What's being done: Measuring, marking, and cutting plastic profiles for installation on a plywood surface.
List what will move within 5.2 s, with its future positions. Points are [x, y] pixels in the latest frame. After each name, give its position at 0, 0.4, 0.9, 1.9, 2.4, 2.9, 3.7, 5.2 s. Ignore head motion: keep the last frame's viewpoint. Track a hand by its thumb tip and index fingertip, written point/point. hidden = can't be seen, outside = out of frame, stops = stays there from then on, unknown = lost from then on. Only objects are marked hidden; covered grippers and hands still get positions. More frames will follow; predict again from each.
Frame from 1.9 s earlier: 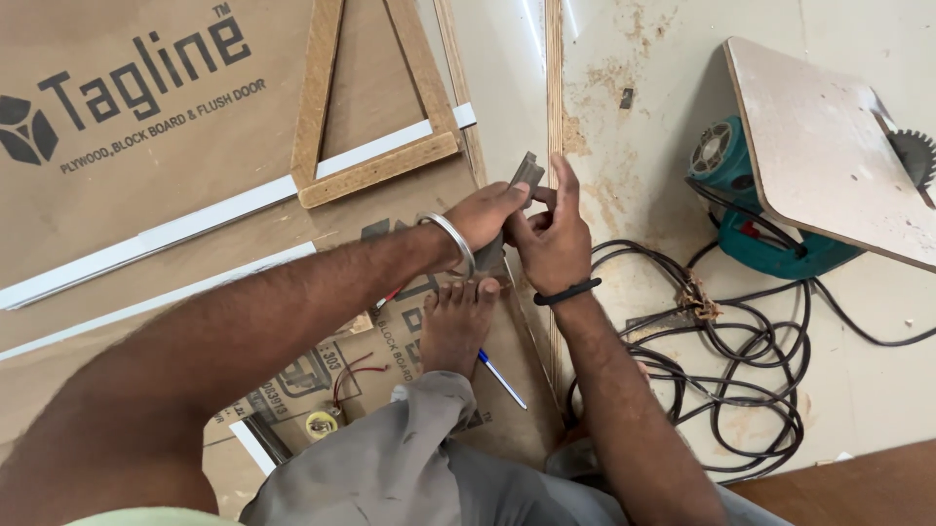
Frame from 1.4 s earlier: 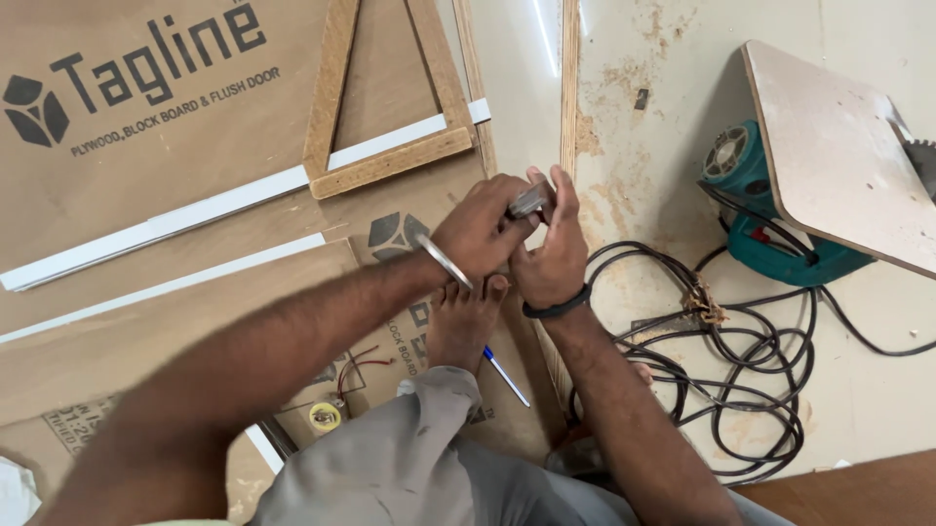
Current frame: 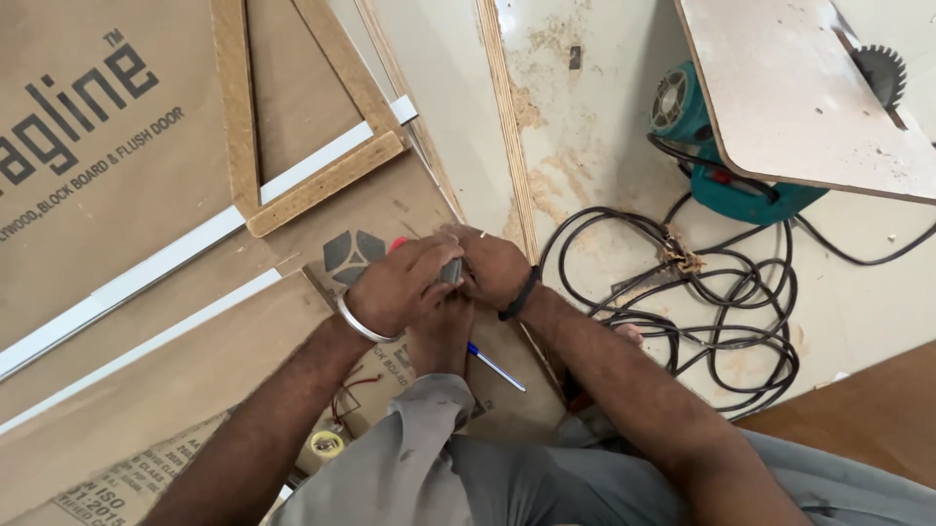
bundle of short white strip pieces: [452, 272] [449, 275] [453, 279] [296, 365] [194, 500] outside [217, 519] hidden
wooden triangular set square: [304, 120] [304, 120] [304, 120] [304, 120] [304, 120] [304, 120] [304, 120] [210, 92]
blue and white pen: [496, 367] [496, 367] [496, 367] [496, 367] [496, 367] [496, 367] [496, 367] [488, 309]
left hand: [451, 290]/[456, 247] [447, 293]/[457, 249] [467, 286]/[459, 250] [390, 366]/[371, 325] [265, 455]/[267, 451] [236, 513]/[216, 521] [249, 504]/[226, 516] [314, 238]/[274, 193]
right hand: [451, 268]/[444, 232] [452, 265]/[445, 234] [457, 274]/[446, 242] [430, 354]/[436, 346] [367, 420]/[370, 400] [390, 335]/[391, 321] [387, 328]/[388, 317] [493, 350]/[486, 309]

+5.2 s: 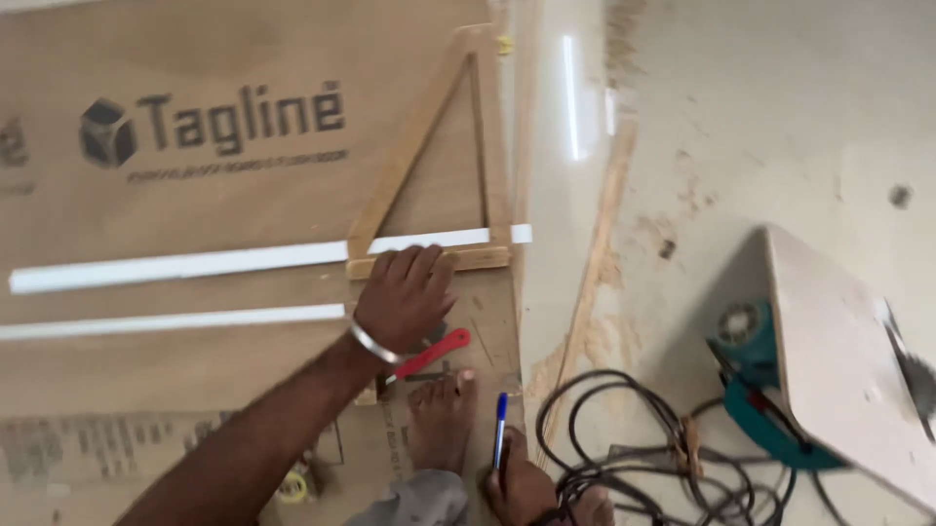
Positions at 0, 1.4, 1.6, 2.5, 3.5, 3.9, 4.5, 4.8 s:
wooden triangular set square: [442, 178] [377, 127] stops
blue and white pen: [500, 430] [613, 385] [622, 357] [586, 254] [579, 384] [573, 387] [672, 275] [650, 259]
small yellow tape measure: [294, 485] hidden [294, 457] [294, 461] [418, 426] [499, 365] [401, 258] [401, 248]
stack of long white plastic strips: [275, 257] [275, 257] [275, 257] [322, 251] [362, 244] stops
left hand: [446, 305]/[446, 263] [332, 449]/[330, 412] [306, 522]/[323, 467] [302, 501]/[304, 451] [437, 448]/[438, 413] [526, 392]/[526, 313] [416, 263]/[423, 250] [418, 240]/[415, 234]
right hand: [489, 470]/[502, 429] [588, 357]/[579, 360] [593, 330]/[583, 336] [551, 248]/[551, 255] [559, 367]/[558, 348] [545, 365]/[533, 355] [657, 252]/[652, 262] [641, 231]/[637, 237]

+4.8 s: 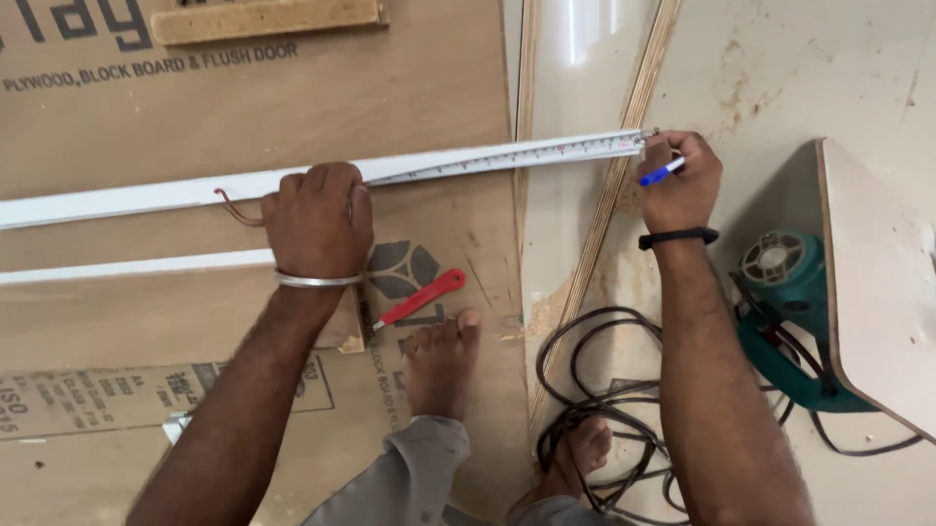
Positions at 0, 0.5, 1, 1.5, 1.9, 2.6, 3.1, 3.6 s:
blue and white pen: [664, 171] [712, 183] [579, 198] [563, 185] [563, 181] [560, 173] [561, 175] [568, 326]
small yellow tape measure: [351, 187] [347, 187] [339, 182] [334, 183] [334, 185] [334, 189] [335, 191] [330, 196]
right hand: [656, 137]/[649, 144] [695, 141]/[677, 129] [522, 185]/[515, 175] [511, 174]/[502, 161] [508, 175]/[503, 162] [505, 171]/[501, 163] [505, 175]/[502, 167] [523, 336]/[519, 342]

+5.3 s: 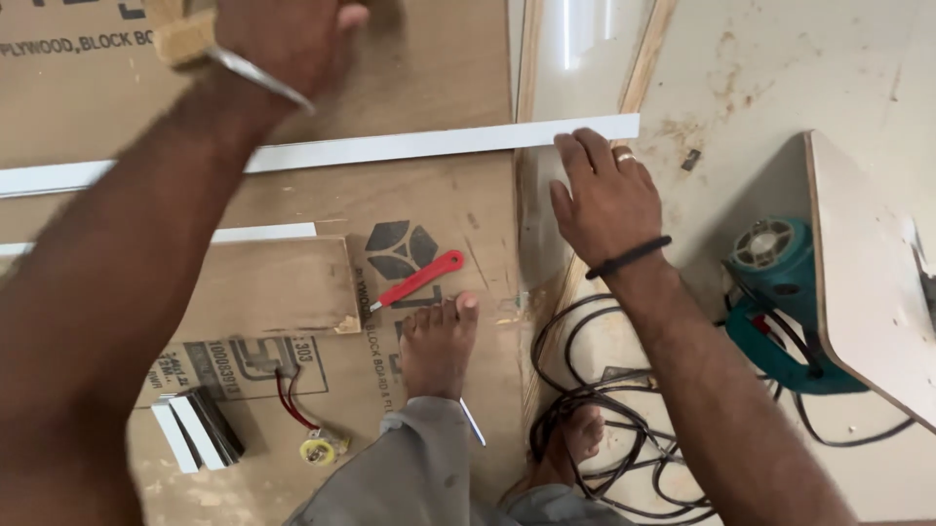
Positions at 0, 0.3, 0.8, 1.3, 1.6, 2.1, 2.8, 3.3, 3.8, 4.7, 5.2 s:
wooden triangular set square: hidden [416, 85] [430, 91] [432, 93] [434, 89] [433, 89] [429, 90] [425, 95] [422, 86] [404, 60] [397, 63]
stack of long white plastic strips: [307, 155] [345, 145] [343, 143] [340, 145] [340, 143] [340, 142] [337, 142] [340, 146] [321, 147] stops
teal circular saw with board base: [831, 285] [831, 285] [831, 285] [831, 285] [831, 285] [831, 285] [831, 285] [831, 285] [831, 285] [867, 274] [771, 284]
right hand: [555, 192]/[561, 146] [571, 159]/[572, 106] [564, 145]/[567, 114] [572, 148]/[565, 115] [570, 149]/[564, 114] [570, 149]/[563, 113] [550, 134]/[564, 111] [553, 129]/[567, 118] [608, 240]/[618, 223] [838, 358]/[828, 327] [879, 324]/[872, 288]

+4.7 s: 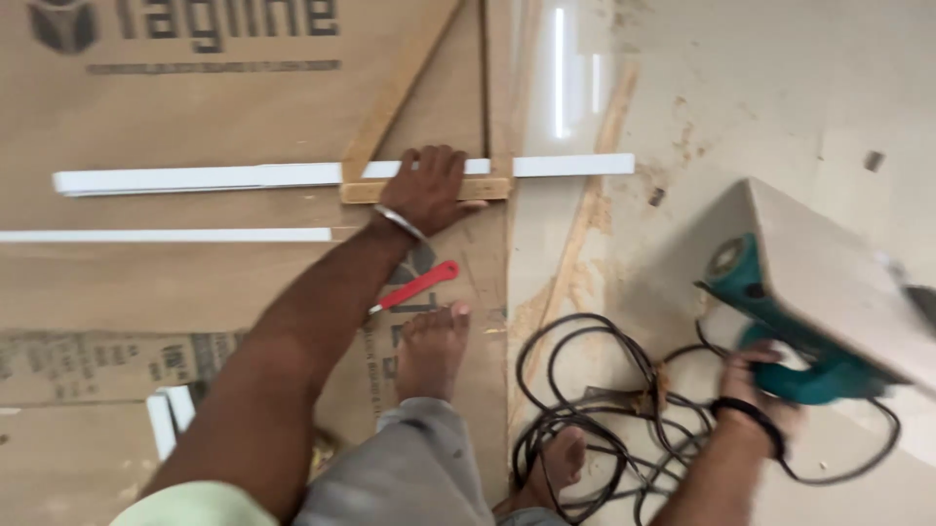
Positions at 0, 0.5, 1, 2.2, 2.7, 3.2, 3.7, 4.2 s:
wooden triangular set square: [439, 110] [439, 113] [438, 121] [438, 129] [438, 132] [440, 131] [439, 135] [456, 117]
teal circular saw with board base: [819, 300] [747, 298] [604, 252] [597, 230] [596, 217] [598, 186] [759, 206] [836, 301]
left hand: [481, 211]/[458, 158] [482, 211]/[456, 160] [482, 217]/[456, 168] [481, 223]/[458, 173] [478, 225]/[455, 174] [478, 226]/[457, 174] [478, 222]/[454, 169] [526, 211]/[511, 140]
right hand: [805, 379]/[794, 351] [829, 331]/[821, 304] [674, 314]/[622, 299] [648, 284]/[615, 282] [647, 267]/[615, 265] [651, 232]/[617, 233] [870, 261]/[838, 251] [836, 358]/[825, 355]

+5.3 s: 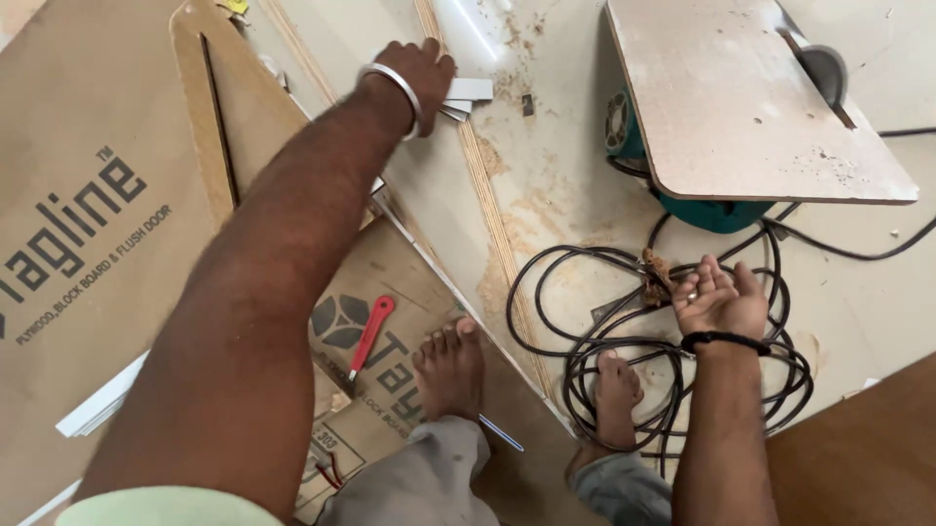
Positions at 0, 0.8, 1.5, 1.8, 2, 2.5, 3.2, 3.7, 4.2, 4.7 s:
bundle of short white strip pieces: [462, 95] [514, 237] [428, 348] [438, 326] [438, 330] [423, 309] [413, 303] [420, 304] stops
left hand: [422, 121]/[437, 68] [506, 272]/[496, 262] [431, 344]/[437, 331] [445, 353]/[444, 336] [440, 360]/[432, 334] [420, 326]/[395, 299] [410, 315]/[400, 288] [408, 307]/[400, 280] [408, 308]/[404, 282] [407, 339]/[387, 319]
right hand: [743, 266]/[708, 257] [567, 210]/[569, 191] [421, 301]/[422, 284] [418, 323]/[427, 310] [407, 342]/[414, 319] [391, 339]/[407, 311] [383, 336]/[389, 293] [400, 314]/[389, 299] [408, 312]/[399, 293] [386, 326]/[389, 302]

